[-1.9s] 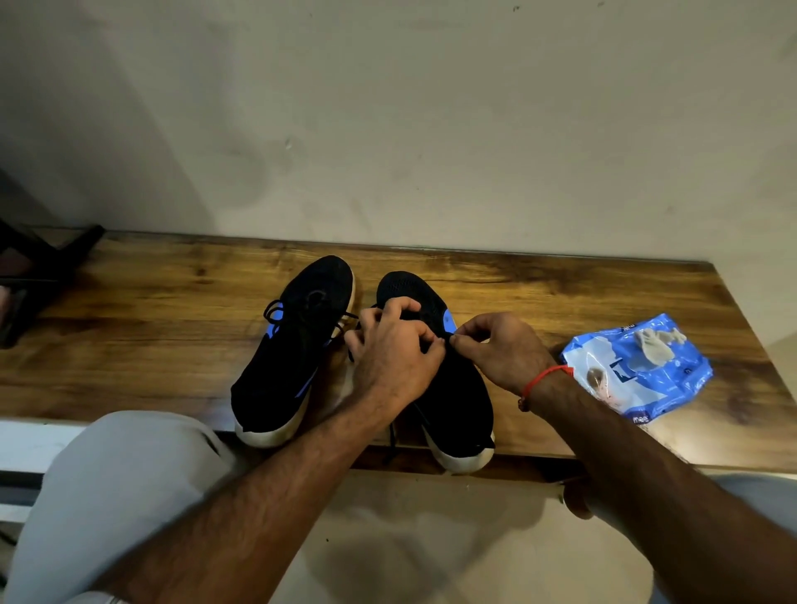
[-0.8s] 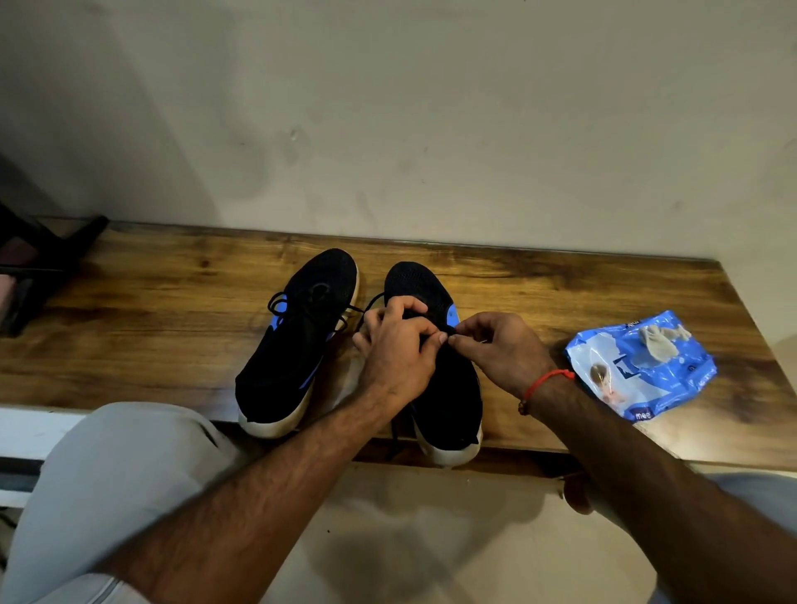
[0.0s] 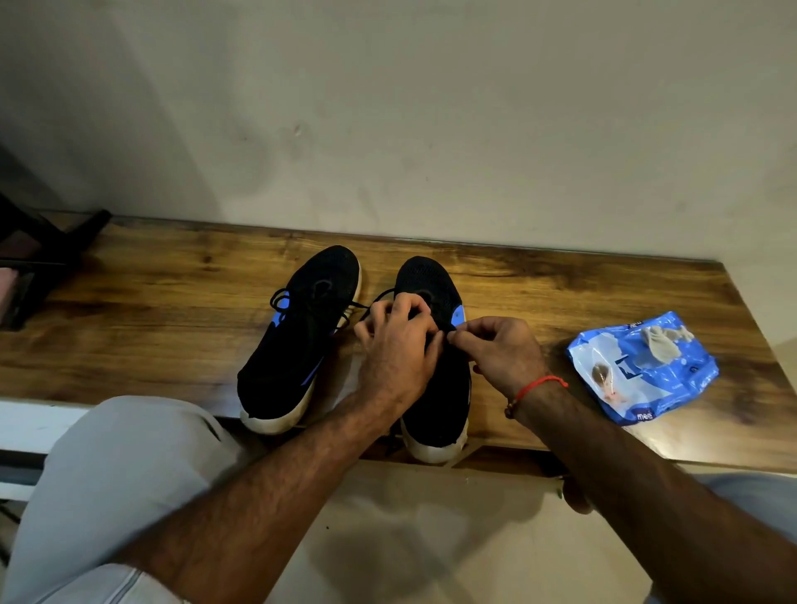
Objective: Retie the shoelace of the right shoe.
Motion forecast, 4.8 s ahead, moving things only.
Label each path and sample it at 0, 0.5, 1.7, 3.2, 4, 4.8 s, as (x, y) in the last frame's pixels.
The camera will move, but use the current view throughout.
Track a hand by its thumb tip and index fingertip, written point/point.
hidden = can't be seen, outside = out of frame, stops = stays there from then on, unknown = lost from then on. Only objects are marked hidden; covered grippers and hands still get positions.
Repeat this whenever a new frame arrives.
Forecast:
black shoelace: (443, 333) (444, 333) (449, 338) (450, 330) (443, 320) (429, 322)
left hand: (442, 331)/(434, 328) (440, 331)/(436, 329) (443, 338)/(433, 333) (426, 326)/(380, 285) (431, 310)/(406, 311) (400, 318)/(393, 335)
right hand: (451, 330)/(452, 333) (451, 331)/(451, 331) (451, 338)/(450, 340) (465, 324)/(468, 328) (461, 331)/(447, 310) (448, 329)/(442, 331)

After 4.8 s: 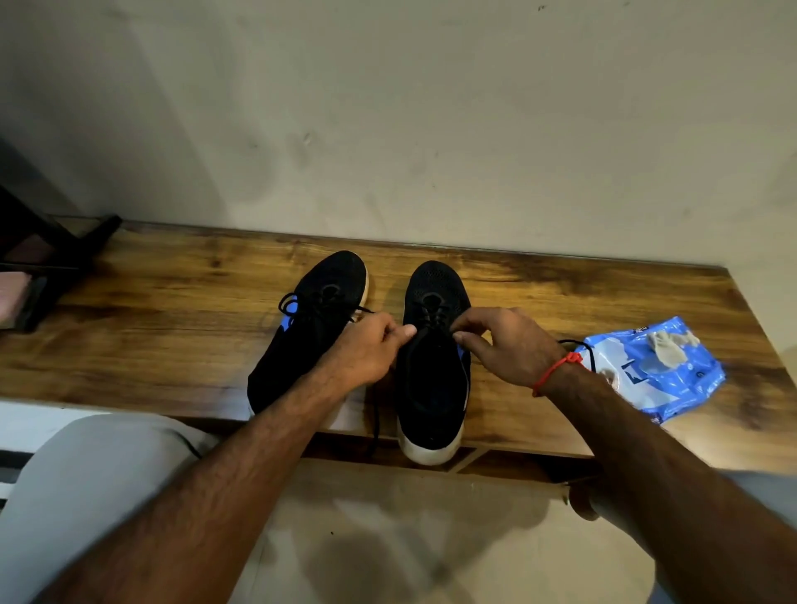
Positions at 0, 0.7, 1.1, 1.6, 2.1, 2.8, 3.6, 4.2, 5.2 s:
black shoelace: (436, 326) (440, 324) (467, 234) (481, 146) (488, 130) (460, 331) (435, 322) (444, 284) (428, 303)
left hand: (407, 322)/(400, 339) (423, 304)/(432, 319) (432, 217)/(460, 169) outside/(478, 35) outside/(484, 49) (413, 307)/(394, 338) (405, 300)/(411, 311) (437, 293)/(438, 268) (445, 322)/(424, 315)
right hand: (455, 334)/(449, 335) (446, 321)/(452, 340) (507, 200)/(472, 183) outside/(507, 74) (519, 12)/(523, 78) (463, 312)/(487, 328) (448, 328)/(463, 365) (424, 310)/(415, 299) (435, 310)/(429, 302)

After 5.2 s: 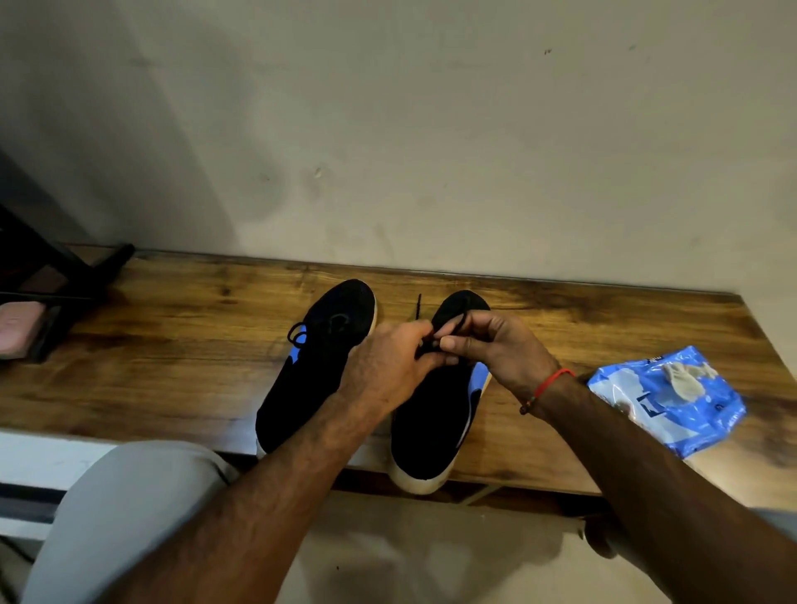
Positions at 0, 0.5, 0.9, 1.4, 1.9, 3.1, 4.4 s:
black shoelace: (438, 336) (440, 337) (449, 334) (435, 331) (418, 324) (433, 335) (433, 330)
left hand: (455, 355)/(434, 347) (455, 361)/(437, 355) (449, 356)/(456, 356) (418, 300)/(421, 306) (393, 290)/(395, 283) (392, 301)/(403, 301) (417, 298)/(419, 281)
right hand: (445, 343)/(439, 335) (444, 344)/(438, 336) (447, 345)/(444, 336) (463, 323)/(459, 339) (473, 324)/(467, 339) (476, 340)/(464, 342) (449, 327)/(440, 334)

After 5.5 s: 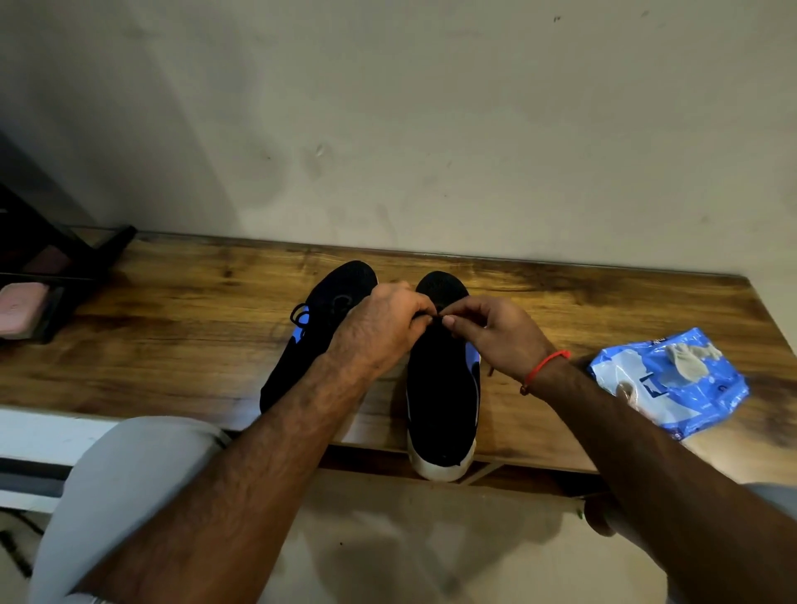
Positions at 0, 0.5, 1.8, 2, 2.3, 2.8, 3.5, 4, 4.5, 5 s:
black shoelace: (438, 316) (438, 323) (427, 319) (423, 317) (424, 315) (439, 313) (444, 321) (435, 337) (442, 338) (444, 340)
left hand: (432, 315)/(437, 309) (432, 308)/(436, 323) (424, 300)/(428, 273) (424, 303)/(424, 276) (419, 305)/(421, 280) (403, 305)/(408, 297) (446, 307)/(447, 302) (429, 329)/(422, 336) (439, 333)/(431, 335) (442, 339)/(433, 330)
right hand: (445, 318)/(437, 315) (440, 333)/(444, 329) (434, 334)/(439, 318) (424, 333)/(435, 311) (424, 332)/(436, 309) (484, 273)/(473, 289) (448, 313)/(449, 305) (440, 340)/(449, 341) (452, 342)/(446, 338) (454, 336)/(451, 340)

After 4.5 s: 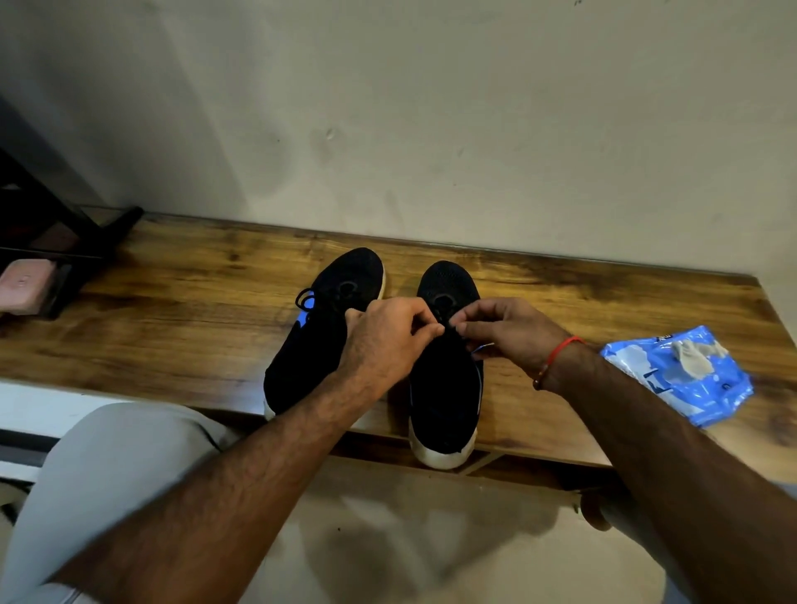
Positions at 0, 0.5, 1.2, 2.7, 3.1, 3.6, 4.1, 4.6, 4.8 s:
left hand: (444, 321)/(437, 322) (447, 327)/(439, 318) (430, 325)/(429, 324) (444, 326)/(441, 326) (444, 326)/(440, 326) (441, 329)/(437, 326) (422, 323)/(420, 330) (409, 338)/(398, 350) (424, 315)/(412, 310)
right hand: (458, 331)/(452, 326) (459, 325)/(456, 329) (525, 274)/(519, 272) (463, 321)/(456, 324) (453, 321)/(450, 320) (452, 325)/(450, 323) (471, 310)/(460, 317) (453, 301)/(455, 319) (460, 304)/(462, 309)

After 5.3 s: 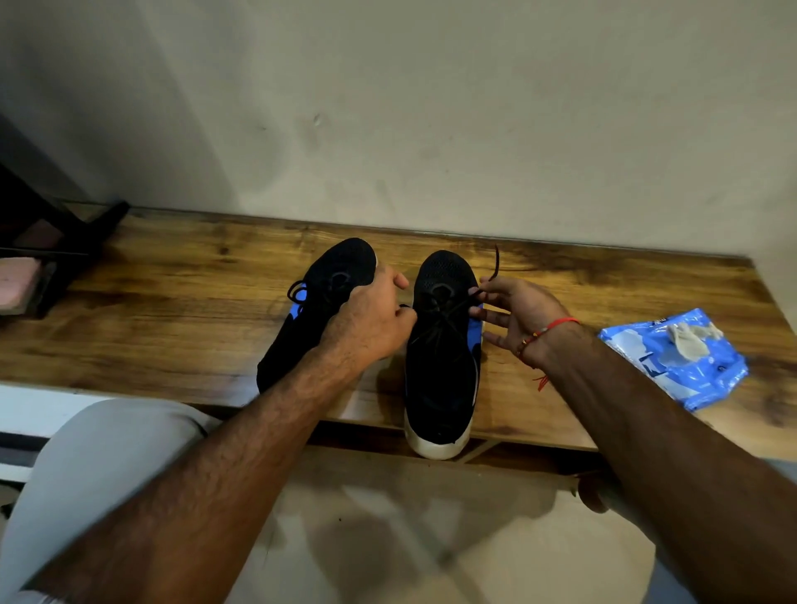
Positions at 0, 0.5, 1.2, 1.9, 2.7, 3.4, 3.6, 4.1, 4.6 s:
black shoelace: (447, 308) (451, 309) (446, 310) (445, 316) (442, 313) (433, 320) (431, 321) (440, 319) (441, 314)
left hand: (410, 307)/(408, 284) (425, 318)/(421, 300) (439, 318)/(432, 318) (441, 318)/(436, 317) (438, 313)/(436, 316) (388, 328)/(387, 335) (378, 334)/(378, 341) (430, 312)/(433, 304) (429, 291)/(429, 302)
right hand: (481, 285)/(474, 288) (520, 250)/(511, 235) (460, 301)/(454, 297) (463, 308)/(455, 313) (449, 306)/(442, 306) (468, 322)/(485, 327) (458, 320)/(477, 330) (444, 321)/(457, 324) (453, 319)/(456, 315)

